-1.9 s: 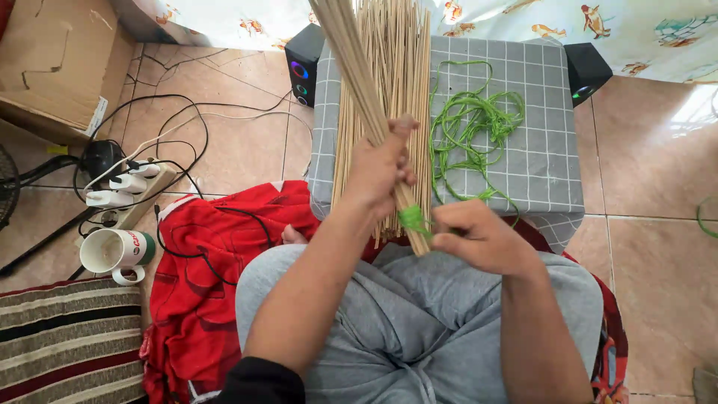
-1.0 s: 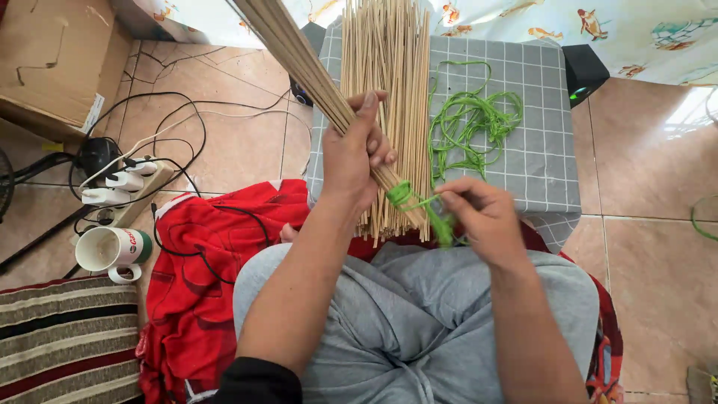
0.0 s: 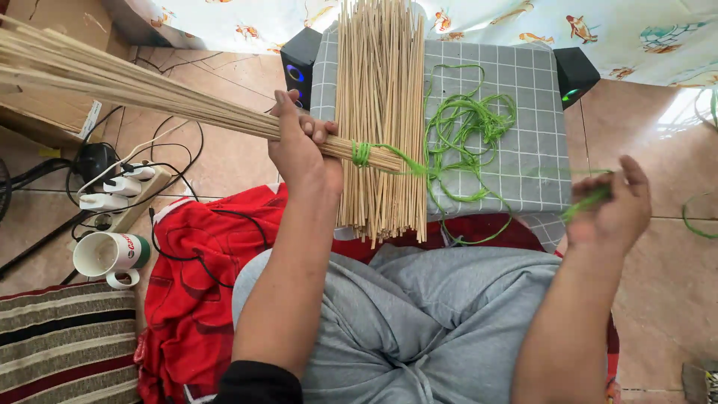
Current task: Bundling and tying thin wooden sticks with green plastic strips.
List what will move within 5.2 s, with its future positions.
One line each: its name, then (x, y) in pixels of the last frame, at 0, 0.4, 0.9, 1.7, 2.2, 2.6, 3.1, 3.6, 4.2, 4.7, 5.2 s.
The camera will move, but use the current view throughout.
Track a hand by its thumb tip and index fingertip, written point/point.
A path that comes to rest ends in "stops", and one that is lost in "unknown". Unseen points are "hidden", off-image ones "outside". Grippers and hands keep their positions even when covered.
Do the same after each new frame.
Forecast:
bundle of thin wooden sticks: (196, 104) (206, 106) (244, 75) (208, 94) (232, 94) (243, 79) (413, 96) (452, 120) (401, 120) hidden hidden
green plastic strip: (409, 165) (403, 162) (423, 172) (583, 142) (610, 37) hidden hidden hidden hidden hidden hidden
left hand: (273, 96)/(290, 99) (289, 97)/(305, 99) (324, 85)/(345, 91) (266, 82)/(287, 86) (283, 81)/(300, 83) (320, 91)/(333, 96) (457, 163)/(451, 160) (406, 159)/(394, 129) (395, 135)/(381, 111) (410, 138)/(385, 111) (410, 149)/(388, 110)
right hand: (619, 171)/(631, 158) (541, 158)/(554, 138) (445, 195)/(434, 165) outside outside (489, 147)/(475, 135) (418, 232)/(436, 177) (438, 221)/(449, 177) (398, 193)/(425, 156) (372, 209)/(397, 160) (431, 120)/(430, 117)

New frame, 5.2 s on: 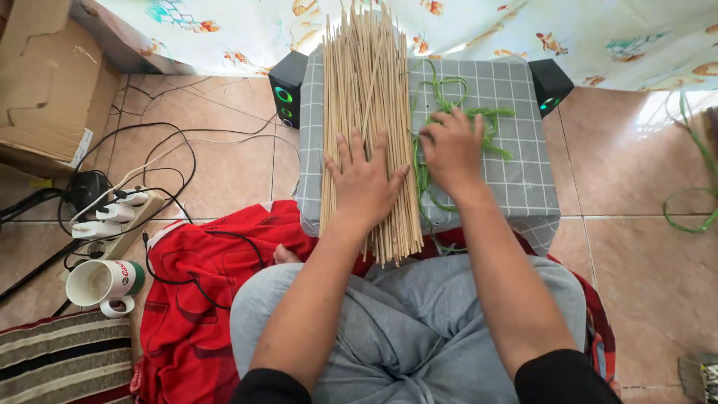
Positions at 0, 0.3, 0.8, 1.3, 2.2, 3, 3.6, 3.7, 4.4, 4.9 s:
left hand: (405, 166)/(382, 130) (410, 176)/(389, 134) (407, 174)/(390, 135) (383, 162)/(361, 137) (352, 155)/(336, 139) (359, 157)/(340, 136) (360, 156)/(340, 133) (360, 157)/(338, 134) (346, 164)/(322, 143) (347, 166)/(326, 150)
right hand: (423, 136)/(422, 133) (420, 144)/(419, 124) (491, 128)/(492, 124) (390, 243)/(399, 194) (353, 254)/(357, 210) (448, 183)/(456, 163) (437, 216)/(442, 215) (459, 203)/(461, 201) (454, 189)/(456, 168) (440, 185)/(440, 171)

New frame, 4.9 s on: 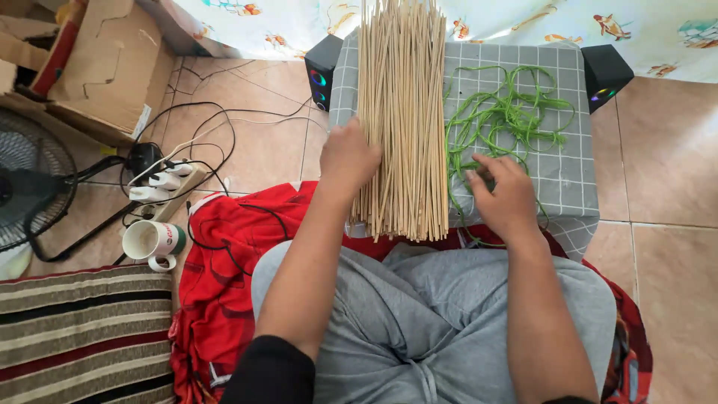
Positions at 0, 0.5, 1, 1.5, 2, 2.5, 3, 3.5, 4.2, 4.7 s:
bundle of thin wooden sticks: hidden hidden (373, 107) (376, 108) (369, 110) (370, 113) (368, 119) (488, 128) (451, 101) (391, 78)
left hand: (375, 147)/(356, 130) (377, 147)/(362, 136) (369, 140)/(361, 132) (366, 148)/(359, 134) (367, 148)/(357, 136) (379, 143)/(375, 136) (384, 130)/(378, 140) (449, 193)/(452, 160) (421, 145)/(429, 128) (394, 103)/(392, 110)
right hand: (469, 173)/(471, 158) (467, 177)/(474, 160) (469, 174)/(475, 154) (416, 188)/(417, 166) (389, 209)/(390, 177) (374, 226)/(380, 188) (380, 223)/(380, 186) (487, 168)/(501, 126) (489, 165)/(493, 142) (429, 181)/(431, 151)

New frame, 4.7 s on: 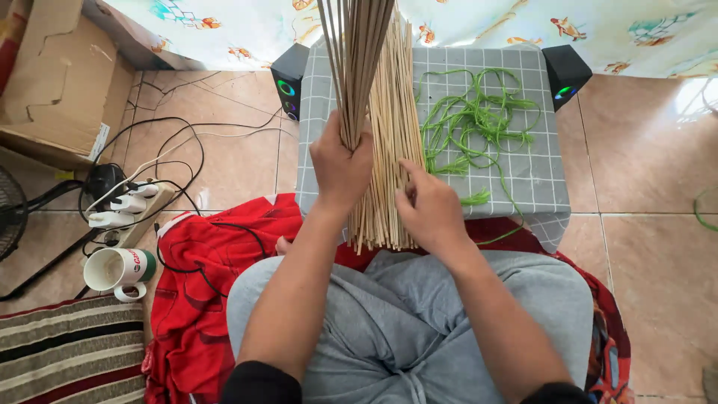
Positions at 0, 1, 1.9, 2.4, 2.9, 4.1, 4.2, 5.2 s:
bundle of thin wooden sticks: (353, 95) (334, 108) (281, 105) (331, 103) (327, 101) (285, 113) (262, 110) (296, 99)
single thin wooden stick: hidden (418, 185) (431, 179) (437, 180) hidden hidden hidden hidden
left hand: (359, 120)/(358, 127) (369, 126)/(372, 136) (322, 115)/(315, 101) (345, 120)/(347, 130) (365, 121)/(373, 115) (353, 124)/(354, 114) (325, 111)/(326, 103) (331, 113)/(336, 103)
right hand: (403, 193)/(403, 162) (431, 191)/(425, 165) (427, 250)/(444, 235) (459, 251)/(452, 208) (466, 184)/(471, 172) (407, 197)/(412, 185) (442, 184)/(450, 191) (492, 228)/(491, 202)

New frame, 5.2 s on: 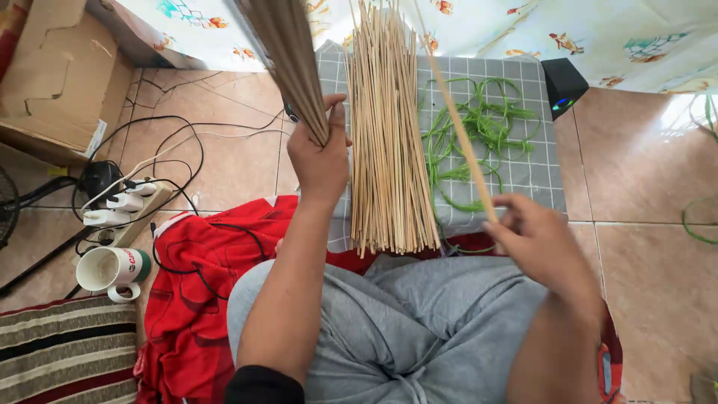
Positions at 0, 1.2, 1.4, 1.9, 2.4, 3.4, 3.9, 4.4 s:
bundle of thin wooden sticks: (305, 95) (334, 122) (309, 119) (318, 127) (301, 117) (315, 92) (419, 137) (319, 125)
left hand: (340, 111)/(345, 102) (402, 150)/(407, 128) (378, 141)/(387, 124) (394, 145)/(399, 133) (366, 130)/(367, 113) (336, 119)/(341, 111) (442, 176)/(438, 208) (356, 135)/(369, 145)
right hand: (492, 232)/(490, 206) (377, 227)/(393, 190) (457, 201)/(426, 160) (400, 237)/(423, 162) (417, 205)/(428, 163) (466, 228)/(465, 213) (471, 217)/(469, 204) (536, 275)/(531, 256)

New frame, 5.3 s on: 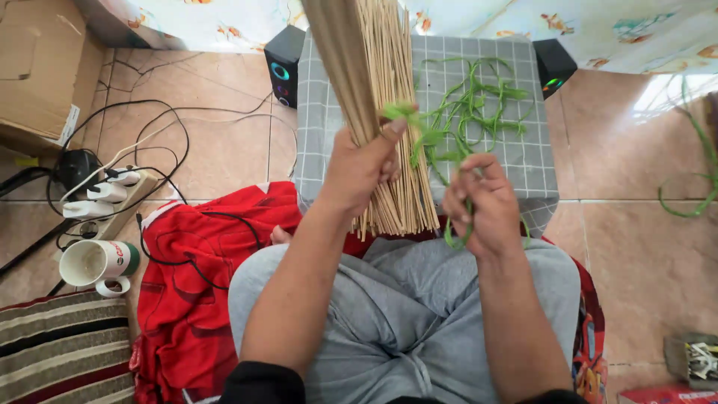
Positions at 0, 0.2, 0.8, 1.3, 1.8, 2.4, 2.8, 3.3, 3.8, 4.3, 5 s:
bundle of thin wooden sticks: (356, 101) (348, 101) (366, 101) (233, 130) (240, 193) (301, 245) (303, 244) (191, 227) (195, 276) (217, 276) (238, 282)
green plastic strip: (447, 163) (441, 188) (486, 184) (478, 178) (466, 191) (453, 175) (450, 166) (425, 210) (424, 232) (444, 251) (466, 272)
left hand: (400, 116)/(412, 118) (398, 116)/(416, 104) (439, 125)/(443, 120) (404, 195)/(409, 194) (379, 210)/(378, 205) (418, 242)/(426, 198) (423, 239)/(409, 217) (369, 204)/(369, 207) (379, 227)/(381, 238) (404, 248)/(405, 253) (422, 260)/(420, 280)
right hand: (465, 168)/(464, 159) (445, 190)/(433, 180) (417, 210)/(425, 212) (414, 208)/(423, 211) (446, 208)/(445, 187) (448, 178)/(449, 170) (420, 206)/(419, 202) (450, 271)/(441, 264) (424, 285)/(419, 288) (430, 258)/(430, 268) (456, 242)/(451, 252)

